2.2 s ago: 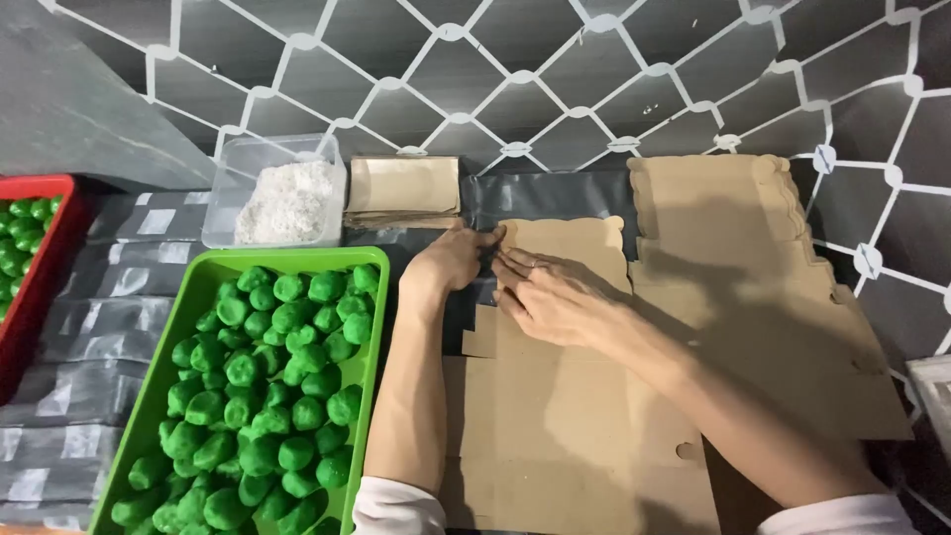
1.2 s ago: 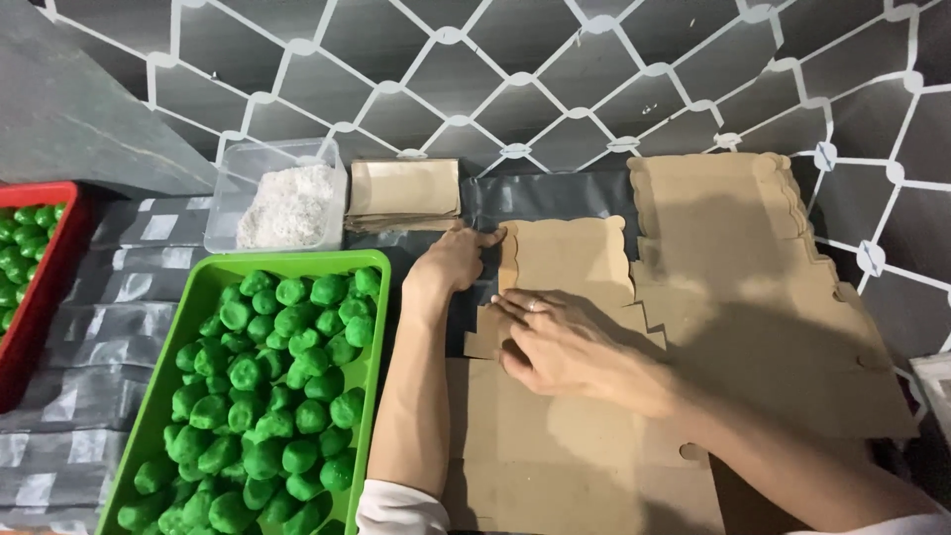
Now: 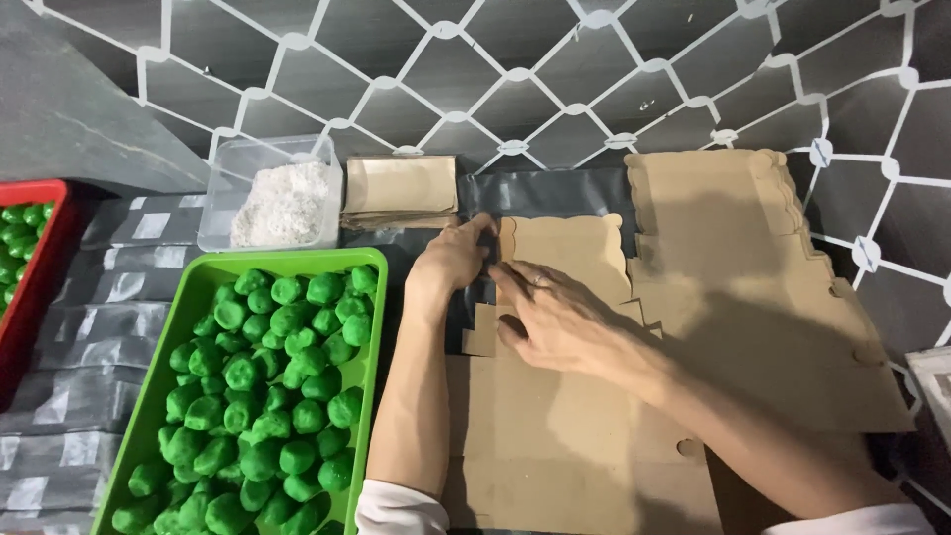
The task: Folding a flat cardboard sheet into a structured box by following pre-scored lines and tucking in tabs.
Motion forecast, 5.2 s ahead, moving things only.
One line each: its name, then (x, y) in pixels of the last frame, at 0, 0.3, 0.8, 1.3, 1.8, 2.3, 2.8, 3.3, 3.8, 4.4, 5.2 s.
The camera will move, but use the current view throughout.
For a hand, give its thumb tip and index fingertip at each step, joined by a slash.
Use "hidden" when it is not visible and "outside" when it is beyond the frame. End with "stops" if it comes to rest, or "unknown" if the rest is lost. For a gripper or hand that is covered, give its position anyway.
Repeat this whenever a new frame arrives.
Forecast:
left hand: (486, 255)/(488, 234) (498, 252)/(496, 235) (475, 251)/(475, 240) (482, 283)/(473, 257) (485, 259)/(491, 244) (496, 266)/(476, 239) (500, 268)/(498, 249) (584, 268)/(556, 231) (586, 291)/(585, 229) (598, 308)/(582, 232) (588, 287)/(583, 230)
right hand: (497, 323)/(490, 266) (491, 354)/(492, 309) (495, 293)/(494, 263) (483, 266)/(491, 226) (504, 329)/(500, 291) (506, 286)/(504, 260) (633, 247)/(619, 219) (620, 274)/(590, 231) (611, 295)/(601, 284) (617, 316)/(605, 305) (622, 325)/(616, 316)

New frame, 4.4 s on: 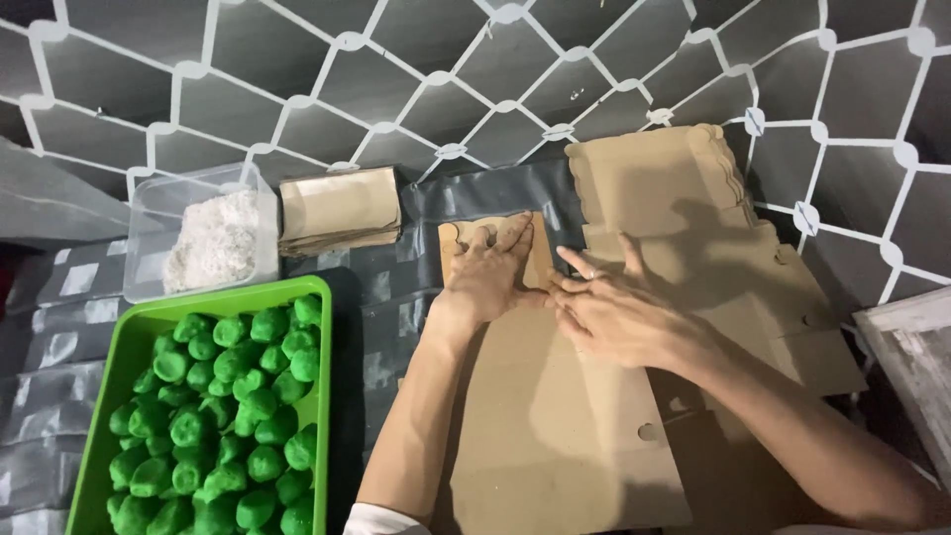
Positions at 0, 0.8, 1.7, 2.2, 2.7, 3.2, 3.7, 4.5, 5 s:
left hand: (551, 306)/(528, 230) (540, 285)/(529, 228) stops
right hand: (567, 314)/(557, 302) (574, 321)/(570, 311) (535, 294)/(560, 308) (547, 326)/(560, 322) (544, 266)/(551, 265) (552, 285)/(557, 280) (559, 328)/(560, 319) (557, 346)/(565, 326) (546, 279)/(557, 280)

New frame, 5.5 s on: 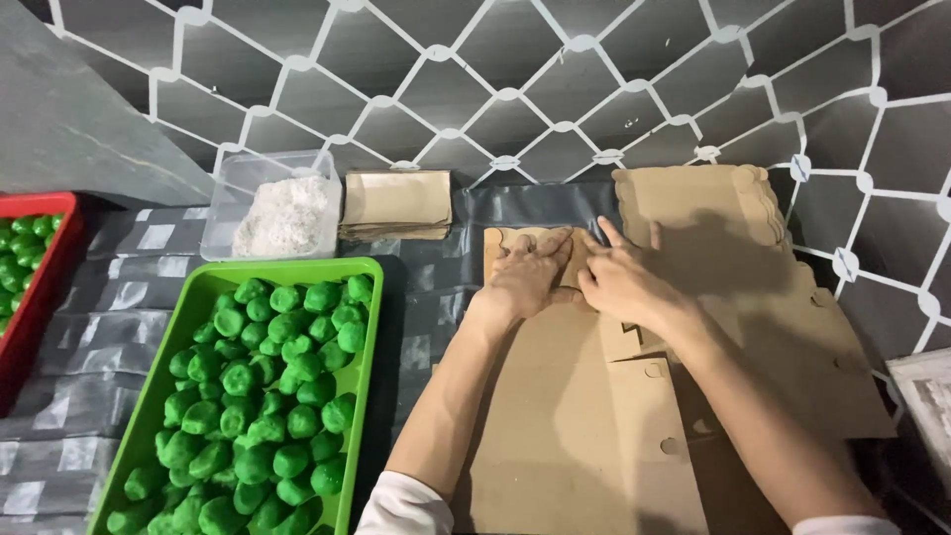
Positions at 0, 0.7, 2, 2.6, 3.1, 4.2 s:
left hand: (575, 298)/(570, 244) (512, 224)/(495, 207) (484, 253)/(492, 238) (503, 255)/(507, 250) (501, 255)/(495, 256) (497, 263)/(479, 253)
right hand: (584, 276)/(588, 272) (566, 275)/(560, 256) (600, 250)/(580, 239) (582, 263)/(570, 264) (583, 267)/(566, 251) (609, 257)/(590, 256)

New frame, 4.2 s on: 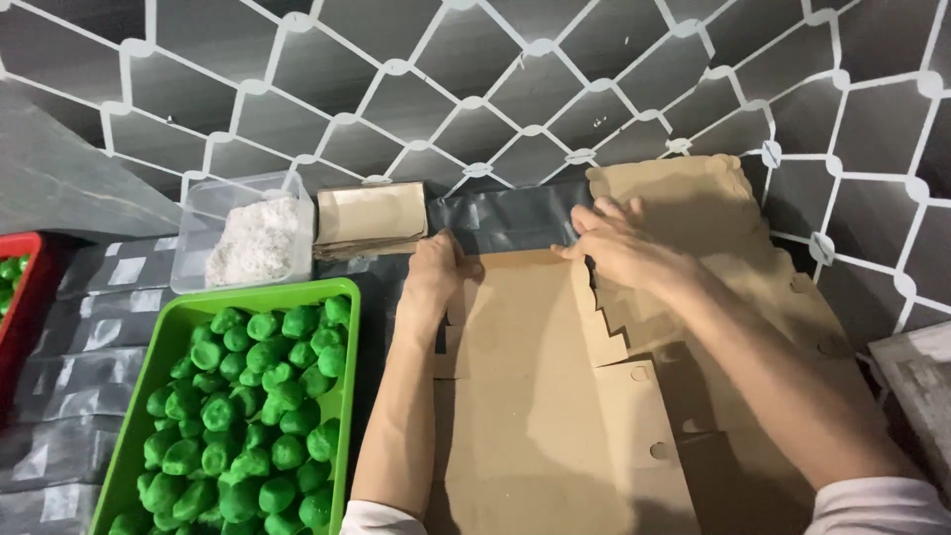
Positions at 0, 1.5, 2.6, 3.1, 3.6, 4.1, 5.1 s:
right hand: (588, 258)/(570, 258) (530, 262)/(509, 266) (559, 250)/(567, 239) (522, 267)/(509, 271) (606, 263)/(588, 262) (498, 265)/(495, 273) (529, 275)/(516, 262)

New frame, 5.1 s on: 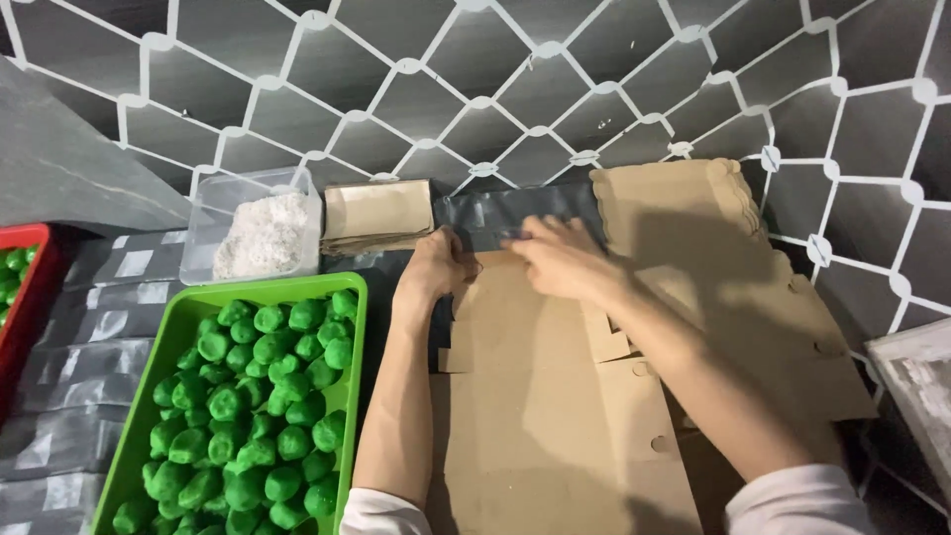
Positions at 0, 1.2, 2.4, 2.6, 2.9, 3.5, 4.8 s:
brown cardboard box blank: (535, 369) (519, 319) (533, 304) (530, 293) (533, 286) stops
left hand: (475, 273)/(460, 261) (482, 308)/(423, 270) (459, 340)/(446, 324) (466, 360)/(452, 325) (470, 346)/(455, 325) (478, 337)/(474, 318) (501, 352)/(488, 332)
right hand: (534, 274)/(522, 261) (522, 266)/(510, 263) (491, 437)/(477, 406) (500, 398)/(481, 360) (500, 327)/(486, 311) (494, 345)/(489, 323) (515, 351)/(497, 318)

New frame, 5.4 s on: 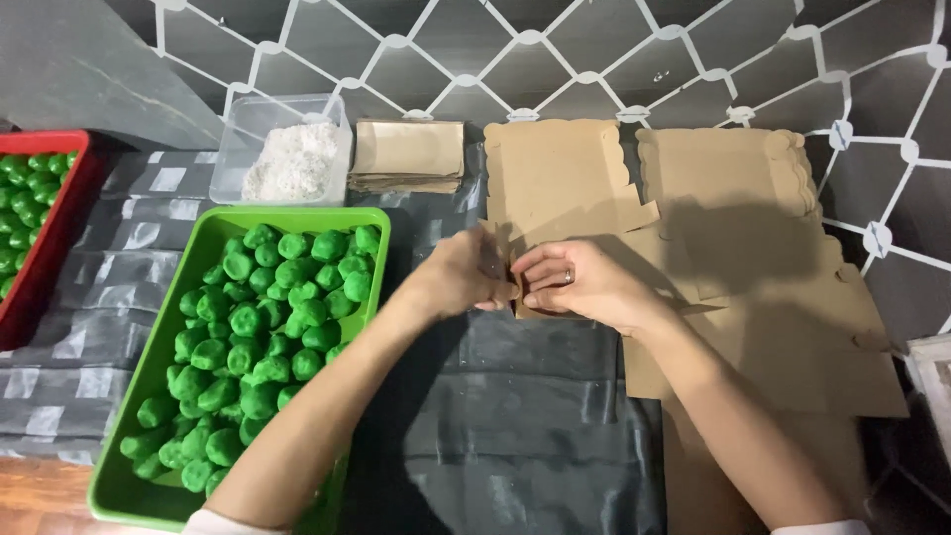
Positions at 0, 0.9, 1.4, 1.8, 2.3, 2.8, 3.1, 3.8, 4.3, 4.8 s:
brown cardboard box blank: (568, 235) (562, 246) (558, 255) (555, 256) (598, 160) (600, 152) (596, 145) (588, 149) stops
left hand: (508, 296)/(497, 270) (476, 279)/(481, 242) (460, 274)/(467, 245) (458, 278)/(464, 254) (523, 205)/(503, 177) (541, 230)/(517, 177) (544, 224)/(528, 190) (548, 221)/(525, 193) stops
right hand: (525, 306)/(516, 268) (616, 188)/(617, 152) (634, 180)/(635, 162) (623, 178)/(607, 154) (683, 101)/(682, 68) (567, 252)/(570, 222) (578, 222)/(576, 188) (565, 215)/(551, 179) (563, 215)/(553, 178) (562, 215)/(552, 189)

